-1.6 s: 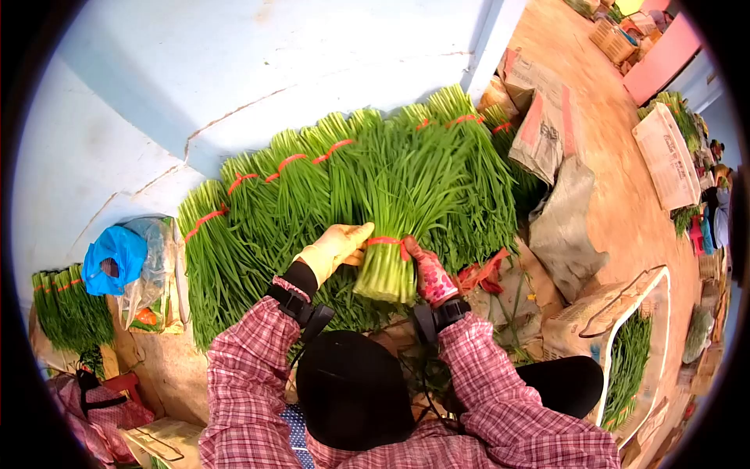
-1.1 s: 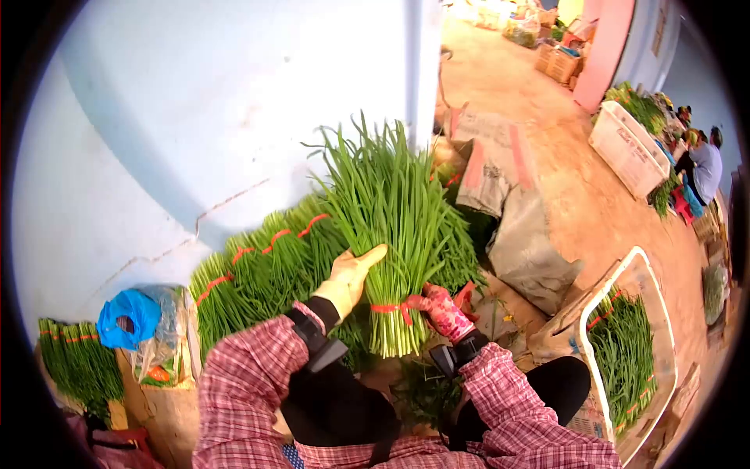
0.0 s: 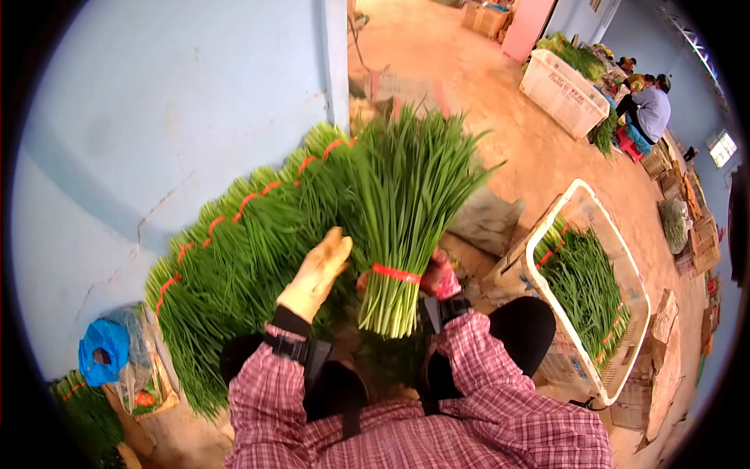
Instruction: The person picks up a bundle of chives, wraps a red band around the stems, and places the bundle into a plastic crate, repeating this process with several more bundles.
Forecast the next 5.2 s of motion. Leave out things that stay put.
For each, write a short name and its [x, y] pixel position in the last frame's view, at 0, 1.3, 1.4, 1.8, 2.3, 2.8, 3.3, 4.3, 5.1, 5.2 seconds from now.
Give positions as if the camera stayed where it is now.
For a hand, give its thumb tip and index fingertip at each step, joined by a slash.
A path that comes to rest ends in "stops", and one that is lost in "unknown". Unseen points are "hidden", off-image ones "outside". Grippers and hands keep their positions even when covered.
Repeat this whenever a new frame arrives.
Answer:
chive bundle with red band: [404, 217] [647, 230] [652, 244] [623, 254] [596, 248] [608, 243] [596, 242] hidden [593, 244] [593, 244]
chive bundle with knotted red band: hidden hidden hidden hidden hidden hidden hidden [385, 146] [391, 127] [395, 119]
left hand: [344, 242]/[338, 232] [628, 235]/[611, 163] [601, 209]/[585, 163] [533, 252]/[526, 218] [530, 249]/[535, 223] [535, 248]/[540, 221] [529, 252]/[532, 225] [193, 307]/[187, 301] [228, 280]/[222, 276] [241, 244]/[236, 238]
right hand: [433, 248]/[404, 232] [628, 245]/[615, 225] [657, 263]/[648, 242] [624, 259]/[618, 249] [592, 243]/[577, 245] [575, 226]/[587, 212] [566, 236]/[577, 213] [402, 155]/[409, 154] [408, 136]/[416, 131] [413, 134]/[422, 125]

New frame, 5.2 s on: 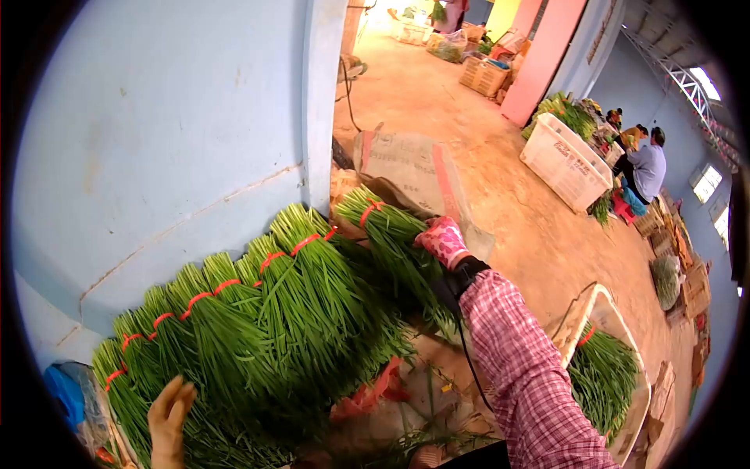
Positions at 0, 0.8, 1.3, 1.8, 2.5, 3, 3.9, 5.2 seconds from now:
chive bundle with knotted red band: [396, 240] outside outside [312, 465] outside outside outside outside
red cloth rag: [373, 392] [373, 392] [373, 392] [377, 388] [420, 462] [388, 417] [418, 420] [457, 463]
left hand: [179, 399]/[175, 378] outside/[247, 415] outside/[216, 424] [292, 450]/[301, 415] outside/[360, 439] [359, 461]/[355, 440] [384, 464]/[356, 414] outside/[357, 430]
right hand: [414, 242]/[426, 226] outside [428, 370]/[425, 368] [391, 376]/[389, 373] [438, 449]/[409, 444] [390, 386]/[390, 376] [429, 409]/[414, 387] outside/[446, 423]

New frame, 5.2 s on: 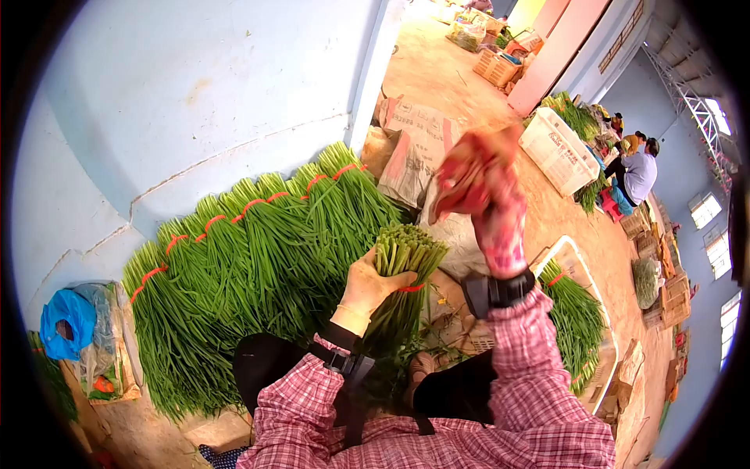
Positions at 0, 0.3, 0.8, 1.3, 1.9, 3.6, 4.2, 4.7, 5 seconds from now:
chive bundle with knotted red band: [398, 293] [398, 314] [401, 310] [397, 313] [399, 306] [373, 298] [375, 302] [367, 285] [369, 286]
red cloth rag: [469, 170] [404, 227] [428, 219] [393, 251] [426, 233] [409, 249] [397, 194] [324, 246] [324, 246]
left hand: [413, 274]/[404, 245] [410, 266]/[405, 249] [417, 276]/[408, 251] [416, 289]/[397, 256] [416, 277]/[406, 255] [417, 287]/[397, 252] [375, 275]/[370, 247] [368, 258]/[353, 232] [371, 263]/[355, 234]
right hand: [478, 183]/[462, 176] [416, 236]/[416, 216] [428, 228]/[424, 201] [401, 250]/[398, 235] [432, 244]/[426, 224] [422, 243]/[411, 228] [401, 205]/[394, 178] [391, 240]/[396, 241] [414, 229]/[407, 237]

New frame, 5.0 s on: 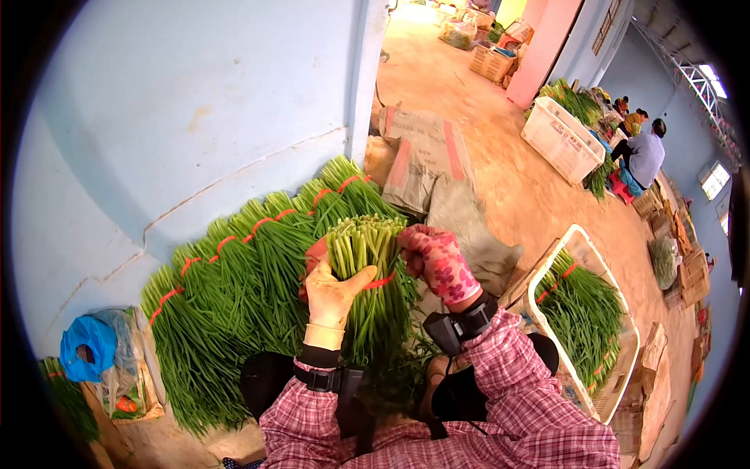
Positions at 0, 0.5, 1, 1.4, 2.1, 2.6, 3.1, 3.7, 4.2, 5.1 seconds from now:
chive bundle with knotted red band: [370, 293] [375, 293] [383, 291] [379, 292] [393, 276] [397, 280] [409, 310] [395, 309] [387, 307] [351, 314]
red cloth rag: [316, 258] [316, 258] [316, 258] [316, 258] [316, 258] [316, 258] [316, 258] [316, 258] [316, 258] [369, 211]
left hand: [371, 270]/[353, 243] [382, 266]/[361, 245] [391, 270]/[370, 249] [383, 271]/[357, 253] [404, 280]/[380, 243] [404, 276]/[382, 245] [416, 300]/[382, 237] [406, 283]/[388, 241] [407, 284]/[375, 241] [350, 283]/[329, 264]
right hand: [406, 234]/[401, 242] [409, 262]/[407, 250] [388, 261]/[402, 253] [532, 228]/[516, 222] [416, 256]/[420, 244] [451, 226]/[452, 220] [427, 269]/[416, 252] [416, 257]/[410, 243] [456, 249]/[455, 240] [392, 227]/[385, 211]

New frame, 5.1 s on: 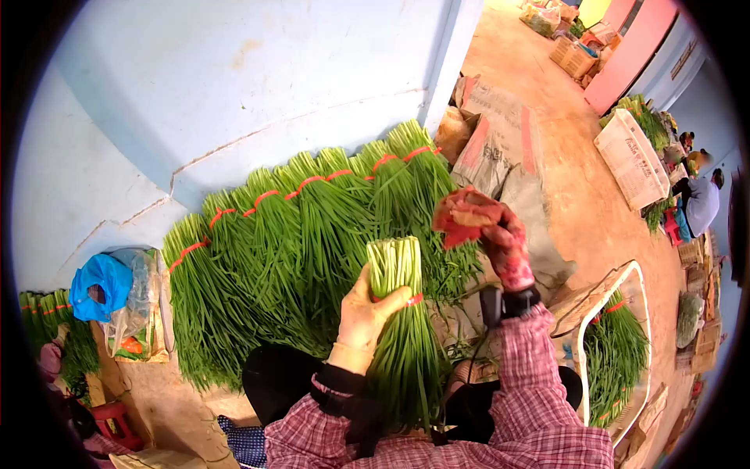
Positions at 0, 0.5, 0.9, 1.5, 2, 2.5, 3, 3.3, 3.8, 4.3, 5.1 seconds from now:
chive bundle with knotted red band: [402, 326] [426, 343] [423, 340] [410, 325] [466, 327] [497, 271] [472, 273] [470, 286] [480, 294] [473, 276] [480, 324]
red cloth rag: [463, 216] [473, 233] [455, 235] [441, 223] [472, 216] stops
left hand: [410, 292]/[387, 258] [441, 312]/[426, 265] [443, 316]/[426, 269] [444, 317]/[412, 263] [505, 403]/[549, 387] [445, 324]/[436, 299] [466, 324]/[461, 304] [457, 316]/[455, 295] [465, 319]/[461, 297] [448, 311]/[455, 299] [452, 303]/[477, 307]
right hand: [477, 233]/[471, 210] [486, 239]/[483, 214] [467, 249]/[460, 235] [429, 283]/[425, 258] [540, 334]/[497, 346] [534, 320]/[514, 299] [494, 312]/[484, 295] [498, 318]/[489, 299] [504, 320]/[483, 318] [494, 322]/[485, 304] [505, 353]/[495, 316]

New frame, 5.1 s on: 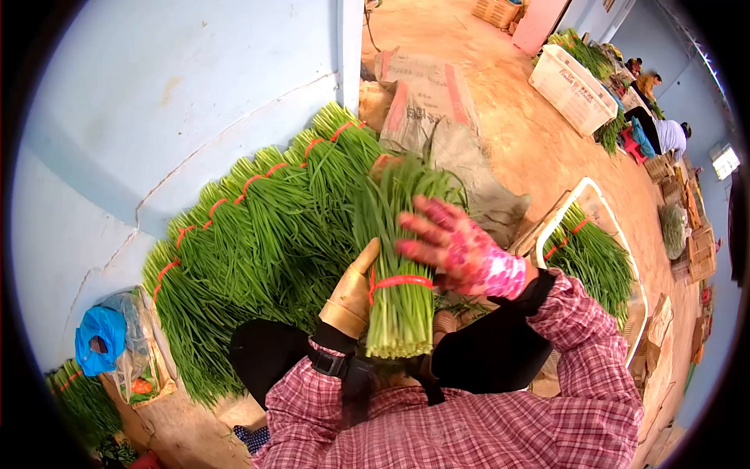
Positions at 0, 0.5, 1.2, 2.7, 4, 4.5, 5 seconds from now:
chive bundle with knotted red band: [401, 252] [400, 254] [392, 249] [295, 200] [336, 198] [340, 226] [278, 215]
left hand: [372, 240]/[401, 240] [373, 241]/[407, 241] [376, 236]/[348, 196] [223, 177]/[243, 176] [337, 200]/[322, 163] [321, 222]/[326, 184] [249, 213]/[253, 180]
right hand: [437, 275]/[403, 236] [437, 289]/[408, 246] [402, 234]/[401, 208] [374, 246]/[376, 244] [346, 215]/[367, 142] [431, 144]/[424, 135] [398, 168]/[411, 157]

